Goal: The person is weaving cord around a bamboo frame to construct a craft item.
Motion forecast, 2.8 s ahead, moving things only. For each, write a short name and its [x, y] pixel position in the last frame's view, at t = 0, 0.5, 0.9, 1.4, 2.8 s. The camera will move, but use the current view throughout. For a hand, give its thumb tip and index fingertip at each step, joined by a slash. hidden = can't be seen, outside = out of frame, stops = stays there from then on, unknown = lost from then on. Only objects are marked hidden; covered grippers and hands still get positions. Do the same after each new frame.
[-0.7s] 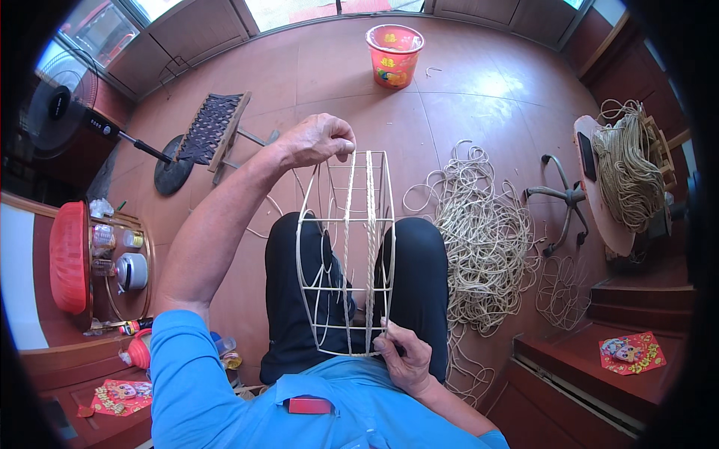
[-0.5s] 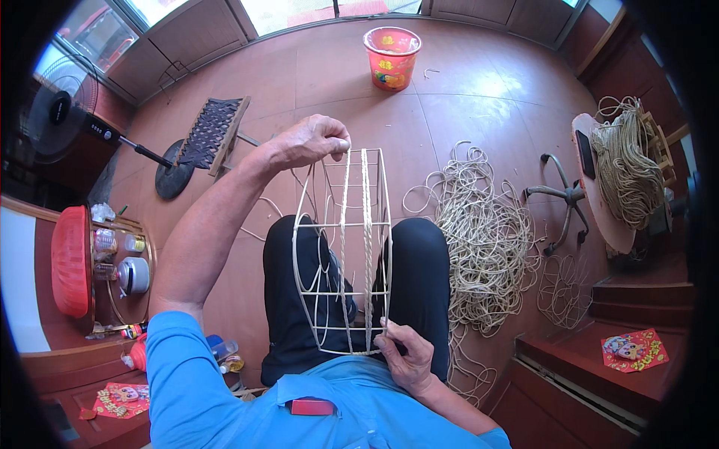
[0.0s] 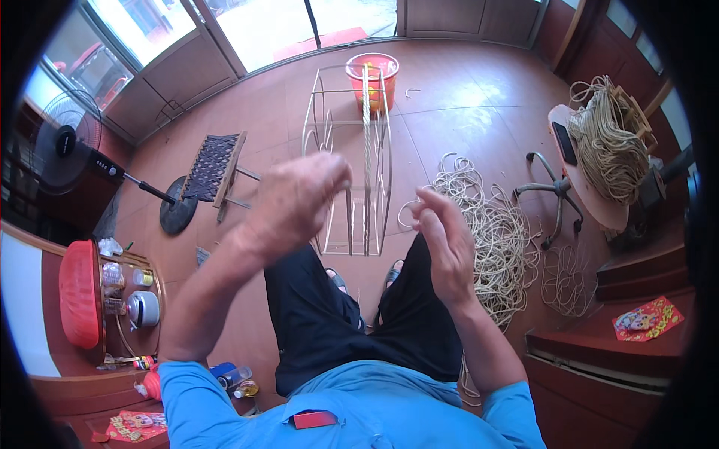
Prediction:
bamboo frame with woven cord: [348, 161] [350, 235] [355, 259] [358, 267] [360, 266]
left hand: [339, 184]/[336, 179] [351, 289]/[353, 284] [344, 254]/[342, 252] [346, 200]/[340, 195] [349, 192]/[348, 197]
right hand: [425, 215]/[421, 196] [382, 262]/[386, 267] [387, 287]/[389, 291] [389, 311]/[389, 311] [359, 193]/[355, 189]

